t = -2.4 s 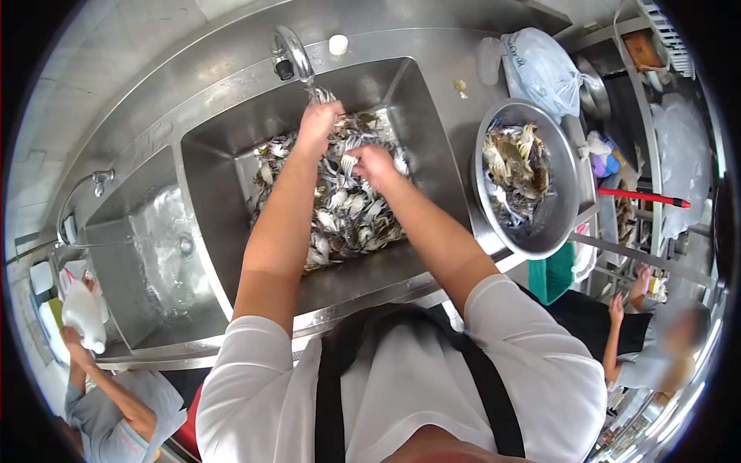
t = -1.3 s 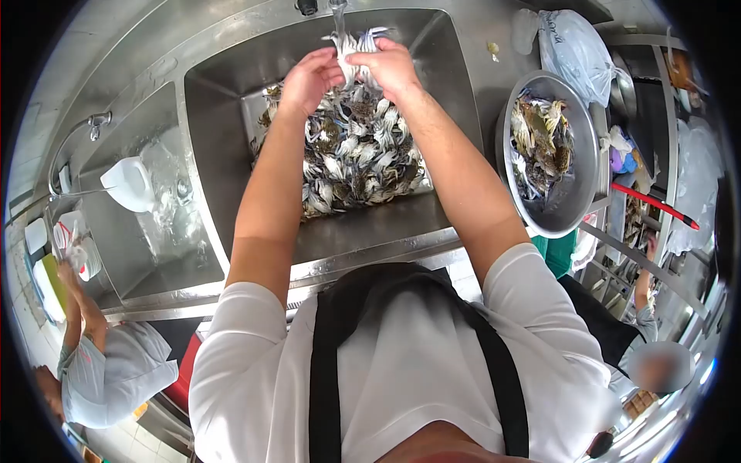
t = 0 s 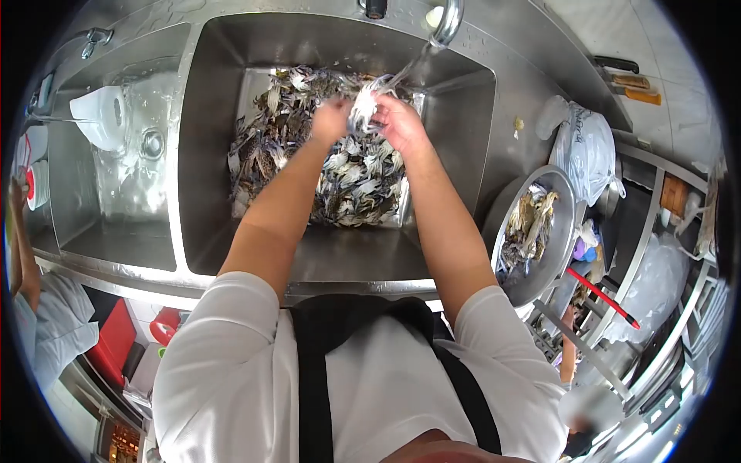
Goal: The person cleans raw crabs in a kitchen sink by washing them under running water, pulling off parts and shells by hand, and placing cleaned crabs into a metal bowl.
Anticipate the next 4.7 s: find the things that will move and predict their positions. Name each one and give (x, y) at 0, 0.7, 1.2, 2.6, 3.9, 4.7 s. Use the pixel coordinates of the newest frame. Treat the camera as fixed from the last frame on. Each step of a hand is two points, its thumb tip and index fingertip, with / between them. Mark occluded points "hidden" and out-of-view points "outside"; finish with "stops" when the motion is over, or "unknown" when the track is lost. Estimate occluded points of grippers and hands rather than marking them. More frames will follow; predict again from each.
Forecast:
raw crab piece: (365, 106) (380, 97) (416, 99) (400, 120) (396, 109) (406, 102)
raw crab piece: hidden hidden (378, 79) (365, 116) (366, 102) (391, 110)
left hand: (354, 104)/(350, 109) (366, 129)/(365, 127) (383, 68)/(387, 71) (383, 110)/(382, 95) (370, 93)/(375, 93) (365, 100)/(361, 99)
right hand: (376, 93)/(370, 96) (380, 87)/(377, 82) (422, 80)/(413, 83) (409, 118)/(400, 105) (402, 106)/(401, 100) (388, 108)/(395, 96)

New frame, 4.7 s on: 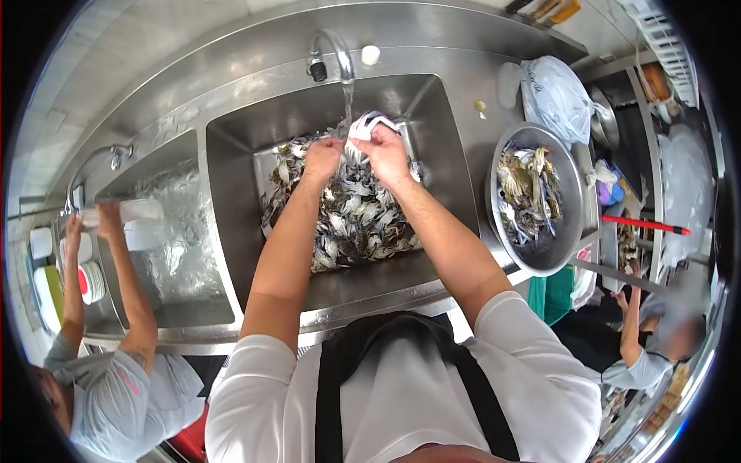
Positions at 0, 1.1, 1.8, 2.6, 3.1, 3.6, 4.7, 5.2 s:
raw crab piece: (365, 131) (357, 140) (358, 143) (373, 131) (364, 130) (356, 132) (516, 207) (516, 207)
raw crab piece: (357, 141) (349, 152) (352, 152) (345, 128) (349, 131) (352, 130) hidden hidden
left hand: (342, 144)/(341, 145) (345, 137)/(350, 139) (345, 130)/(353, 134) (347, 134)/(344, 120) (338, 132)/(332, 120) (332, 120)/(335, 116) (323, 246)/(319, 236) (352, 206)/(349, 201)
right hand: (354, 141)/(355, 130) (351, 144)/(355, 143) (366, 143)/(364, 141) (369, 131)/(369, 135) (364, 132)/(362, 128) (366, 129)/(363, 126) (542, 188)/(561, 175) (380, 206)/(381, 205)

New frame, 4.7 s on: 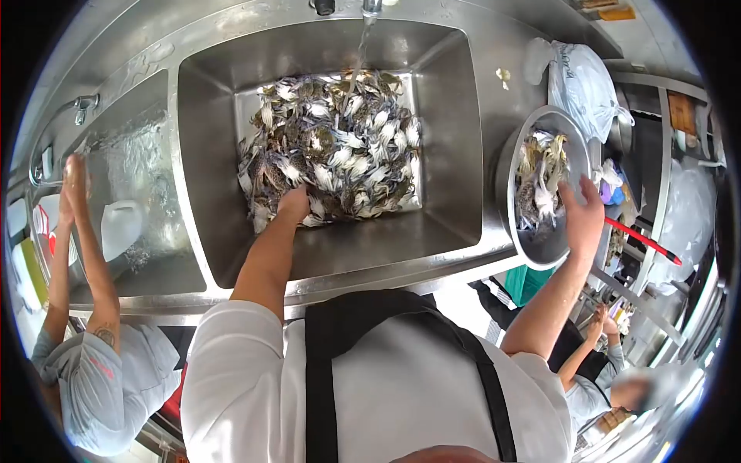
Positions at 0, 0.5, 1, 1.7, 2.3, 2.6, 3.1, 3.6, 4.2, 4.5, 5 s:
raw crab piece: hidden hidden (383, 117) (375, 129) (345, 95) (343, 81) (370, 77) (340, 94) (360, 93) (577, 151) hidden
left hand: (305, 201)/(301, 190) (342, 160)/(339, 153) (337, 163)/(333, 157) (365, 68)/(367, 70) (289, 70)/(289, 71) (302, 89)/(304, 88) (369, 59)/(372, 53) (396, 51)/(386, 47) (402, 31)/(401, 40) (319, 120)/(314, 123) (314, 190)/(317, 179)
right hand: (565, 186)/(586, 177) (375, 165)/(376, 163) (372, 115)/(386, 112) (385, 126)/(384, 124) (344, 77)/(332, 80) (361, 56)/(335, 60) (387, 50)/(361, 50) (351, 52)/(330, 55) (368, 58)/(358, 59) (566, 148)/(580, 137) (381, 173)/(383, 156)

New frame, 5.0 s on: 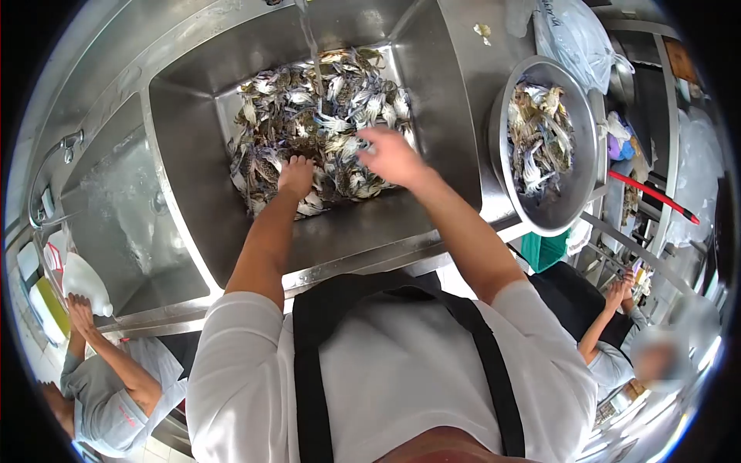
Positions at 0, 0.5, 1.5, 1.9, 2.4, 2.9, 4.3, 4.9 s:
raw crab piece: (294, 169) (308, 93) (254, 111) (271, 118) hidden hidden hidden hidden
raw crab piece: hidden (360, 144) (295, 53) (302, 46) (327, 59) (325, 67) (318, 50) (326, 64)
left hand: (306, 178)/(307, 167) (315, 108)/(311, 98) (240, 93)/(253, 95) (270, 103)/(272, 99) (305, 44)/(294, 29) (329, 36)/(313, 39) (167, 155)/(139, 159) (310, 39)/(308, 51)
right hand: (362, 151)/(363, 134) (366, 156)/(363, 152) (293, 23)/(277, 42) (273, 25)/(271, 33) (315, 36)/(303, 39) (308, 40)/(294, 48) (328, 28)/(307, 33) (328, 38)/(325, 37)

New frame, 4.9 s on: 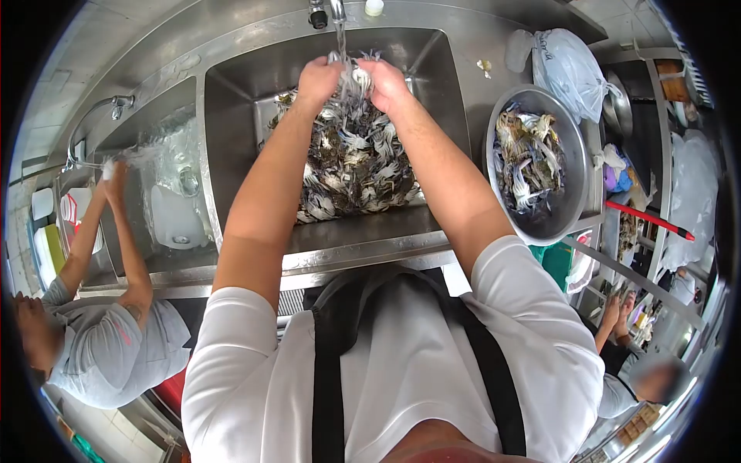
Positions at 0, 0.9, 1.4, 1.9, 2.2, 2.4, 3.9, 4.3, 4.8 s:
raw crab piece: (354, 83) (561, 127) (544, 163) (544, 163) (544, 163) (544, 163) (544, 163) (544, 163) hidden
raw crab piece: hidden (355, 178) (359, 132) (355, 71) (357, 77) (352, 79) hidden hidden hidden
raw crab piece: hidden hidden hidden (387, 131) (387, 131) (366, 115) (327, 96) (317, 68) (552, 152)
left hand: (344, 59)/(342, 68) (361, 185)/(356, 176) (364, 139)/(363, 136) (355, 66)/(363, 57) (363, 69)/(356, 58) (358, 68)/(349, 55) (375, 33)/(371, 41) (332, 41)/(328, 55) (356, 155)/(352, 156)
right hand: (357, 60)/(355, 60) (538, 134)/(563, 115) (406, 124)/(406, 121) (387, 128)/(398, 128) (387, 127)/(389, 125) (370, 110)/(370, 104) (321, 90)/(320, 84) (330, 80)/(328, 64) (559, 142)/(575, 119)

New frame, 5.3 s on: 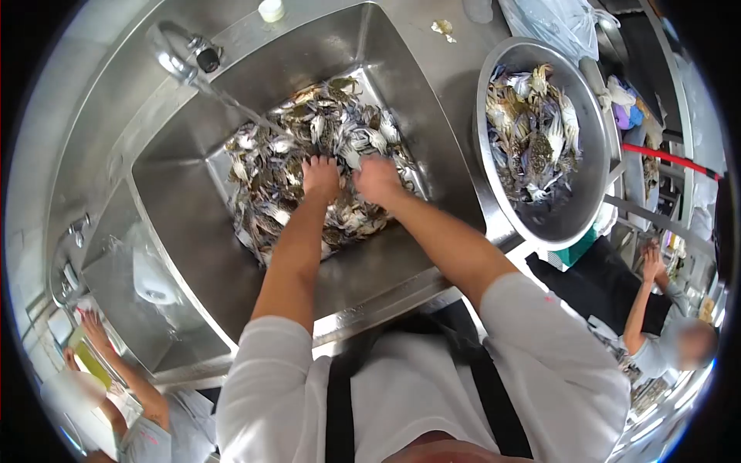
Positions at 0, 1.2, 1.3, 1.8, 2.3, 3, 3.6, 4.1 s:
raw crab piece: (357, 160) (279, 122) (270, 127) (247, 115) (254, 117) (239, 131) (249, 133) (374, 75)
left hand: (332, 177)/(330, 165) (267, 109)/(273, 114) (259, 109)/(261, 113) (221, 122)/(232, 118) (194, 200)/(195, 198) (242, 144)/(233, 131) (240, 132)/(249, 122) (269, 77)/(279, 86)
right hand: (357, 172)/(364, 165) (291, 112)/(280, 104) (276, 119)/(262, 112) (248, 121)/(239, 115) (247, 121)/(243, 114) (258, 118)/(256, 114) (248, 126)/(250, 122) (364, 94)/(378, 72)

